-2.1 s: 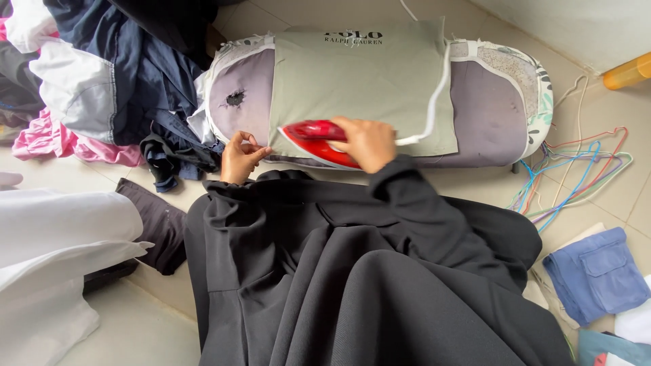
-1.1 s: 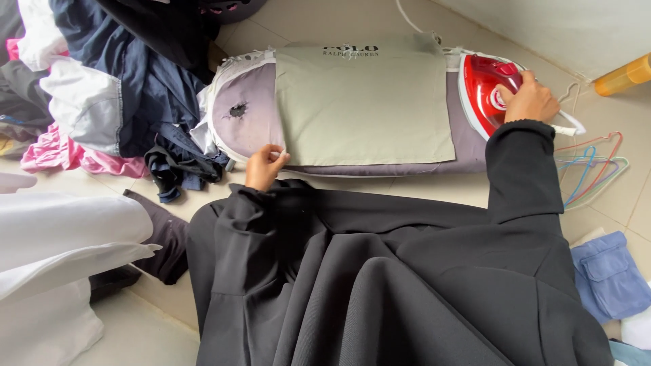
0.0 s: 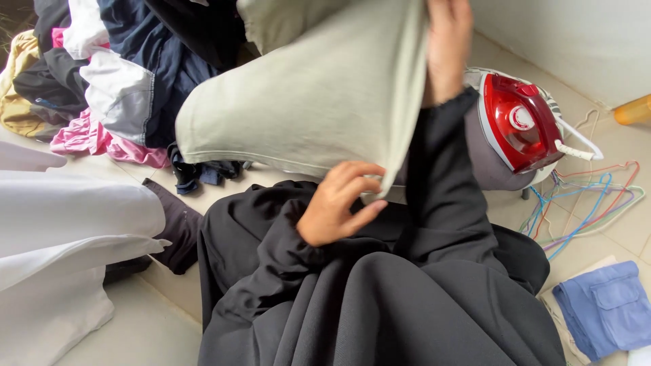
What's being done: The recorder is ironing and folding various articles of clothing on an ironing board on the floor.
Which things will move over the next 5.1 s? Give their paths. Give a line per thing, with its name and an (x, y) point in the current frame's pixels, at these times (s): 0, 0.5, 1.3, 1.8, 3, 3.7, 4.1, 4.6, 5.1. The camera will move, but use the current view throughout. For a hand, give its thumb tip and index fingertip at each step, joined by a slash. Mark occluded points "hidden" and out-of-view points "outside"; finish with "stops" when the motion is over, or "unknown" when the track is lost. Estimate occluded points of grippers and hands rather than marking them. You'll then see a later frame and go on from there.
red clothes iron: (519, 122) (519, 122) (519, 122) (519, 122) (516, 101) (427, 95) (430, 143) (440, 109) (374, 93)
sage green Polo T-shirt: (320, 97) (375, 122) (358, 137) (361, 131) (343, 129) (336, 133) (336, 134) (331, 138) (322, 136)
left hand: (380, 202)/(375, 189) (296, 120)/(279, 105) (271, 124)/(267, 127) (286, 99)/(285, 94) (379, 197)/(388, 168) (378, 214)/(388, 205) (242, 130)/(238, 123) (243, 120)/(236, 124) (236, 116)/(201, 103)
right hand: outside (453, 148)/(464, 139) (439, 131)/(444, 114) (456, 133)/(463, 119) (516, 80)/(536, 73) (423, 90)/(440, 69) (424, 146)/(429, 125) (441, 99)/(458, 77) (371, 94)/(383, 72)

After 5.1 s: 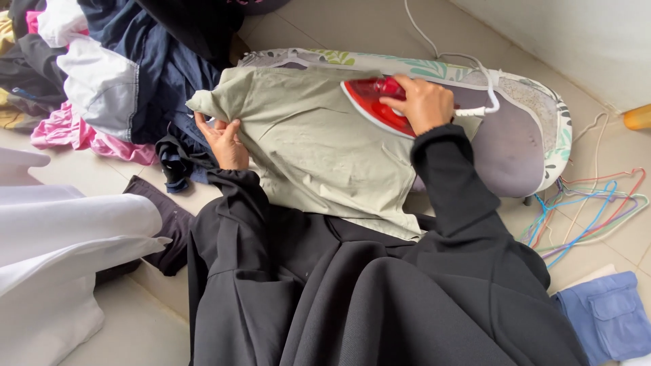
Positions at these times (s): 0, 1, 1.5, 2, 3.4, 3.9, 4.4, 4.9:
red clothes iron: (387, 105) (350, 95) (337, 151) (319, 96) (446, 129) (416, 117) (308, 93) (293, 106)
left hand: (237, 121)/(198, 105) (255, 137)/(234, 129) (242, 132)/(233, 131) (240, 133)/(233, 131) (241, 130)/(231, 130) (240, 129)/(233, 133) (229, 127)/(228, 129) (224, 113)/(217, 119)
right hand: (381, 104)/(395, 81) (345, 87)/(360, 64) (334, 152)/(336, 128) (315, 94)/(322, 64) (443, 120)/(463, 102) (415, 110)/(427, 90) (304, 90)/(314, 62) (287, 106)/(297, 81)

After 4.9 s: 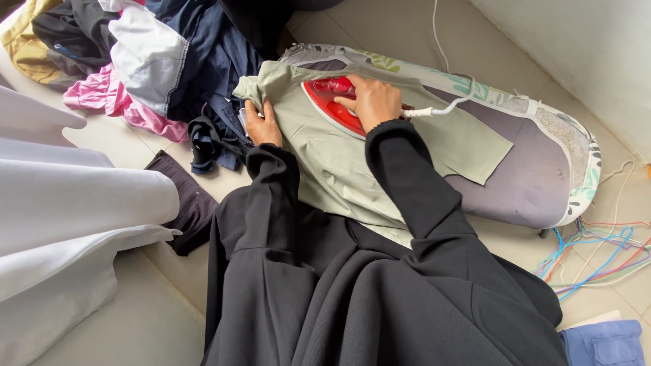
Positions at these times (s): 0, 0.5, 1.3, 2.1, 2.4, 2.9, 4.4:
red clothes iron: (341, 104) (392, 115) (564, 156) (564, 156) (564, 156) (564, 148) (367, 163)
sage green Polo T-shirt: (356, 145) (365, 151) (374, 144) (395, 152) (430, 175) (416, 175) (417, 173)
left hand: (267, 98)/(258, 103) (269, 101)/(262, 104) (274, 95)/(263, 100) (295, 107)/(284, 106) (315, 111)/(308, 112) (319, 123)/(310, 118) (308, 127)/(301, 121)
right hand: (334, 102)/(349, 79) (388, 107)/(406, 90) (487, 170)/(506, 180) (523, 215)/(535, 221) (602, 238)/(613, 240) (565, 134)/(588, 126) (372, 157)/(377, 135)

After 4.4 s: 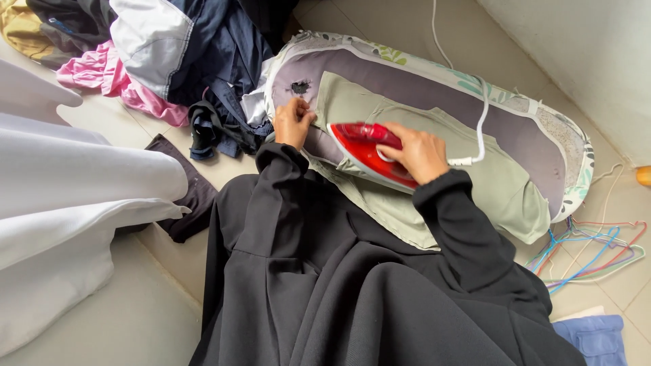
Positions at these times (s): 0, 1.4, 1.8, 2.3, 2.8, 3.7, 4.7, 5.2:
red clothes iron: (374, 153) (372, 111) (440, 172) (440, 126) (582, 169) outside outside (608, 174)
sage green Polo T-shirt: (422, 165) (436, 173) (415, 170) (419, 168) (419, 161) (426, 125) (417, 123) (416, 127)
left hand: (313, 115)/(307, 109) (298, 106)/(296, 105) (321, 120)/(313, 116) (319, 118)/(311, 115) (330, 118)/(314, 103) (320, 14)/(310, 15) (335, 132)/(323, 130) (331, 131)/(323, 132)
right hand: (379, 147)/(385, 125) (369, 99)/(385, 81) (433, 166)/(447, 145) (421, 115)/(434, 94) (566, 159)/(591, 147) (584, 84)/(592, 75) (523, 192)/(526, 199) (577, 149)/(602, 142)

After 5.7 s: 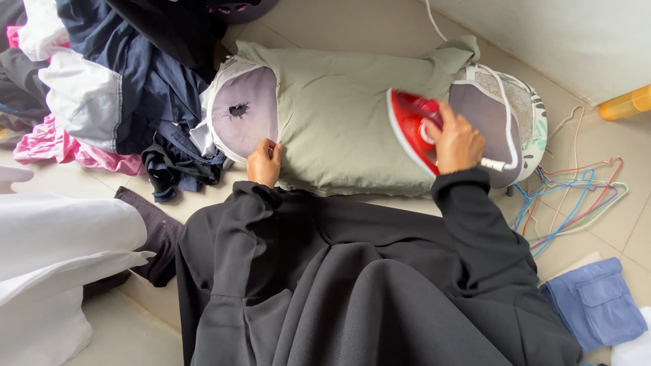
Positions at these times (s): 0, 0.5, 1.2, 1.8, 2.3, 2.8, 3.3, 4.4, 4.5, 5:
red clothes iron: (422, 130) (420, 101) (352, 77) (310, 120) (298, 122) (278, 92) (413, 102) (360, 130) (411, 129) (399, 96)
left hand: (281, 144)/(274, 149) (282, 147)/(277, 151) (280, 147)/(277, 151) (281, 149)/(276, 150) (281, 151)/(277, 151) (280, 151)/(276, 152) (281, 151)/(276, 151) (280, 157)/(276, 158) (281, 159)/(277, 160) (283, 162)/(279, 164)
right hand: (421, 125)/(437, 105) (431, 93)/(440, 71) (367, 69)/(372, 44) (332, 116)/(332, 92) (316, 113)/(318, 90) (286, 85)/(294, 63) (420, 91)/(436, 71) (359, 121)/(368, 100) (411, 121)/(427, 100) (401, 94)/(409, 71)

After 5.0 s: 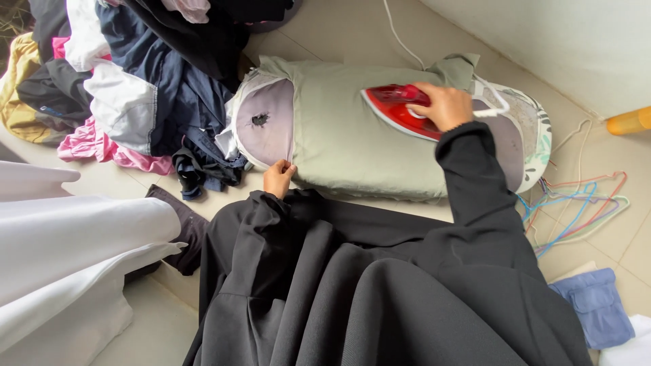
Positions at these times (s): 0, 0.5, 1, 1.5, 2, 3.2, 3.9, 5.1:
red clothes iron: (405, 110) (371, 103) (413, 161) (304, 124) (487, 137) (508, 134) (449, 109) (393, 127)
sage green Polo T-shirt: (372, 129) (365, 126) (370, 124) (368, 121) (374, 122) (380, 107) (377, 110) (372, 114)
left hand: (294, 166)/(290, 167) (292, 165)/(289, 167) (290, 162)/(292, 165) (291, 162)/(288, 164) (294, 160)/(289, 161) (307, 70)/(295, 52) (297, 165)/(296, 155) (299, 167)/(294, 158)
right hand: (408, 105)/(416, 84) (372, 98)/(381, 77) (416, 160)/(423, 137) (302, 121)/(306, 99) (488, 133)/(508, 118) (488, 72)/(498, 53) (455, 103)/(471, 84) (399, 122)/(405, 99)

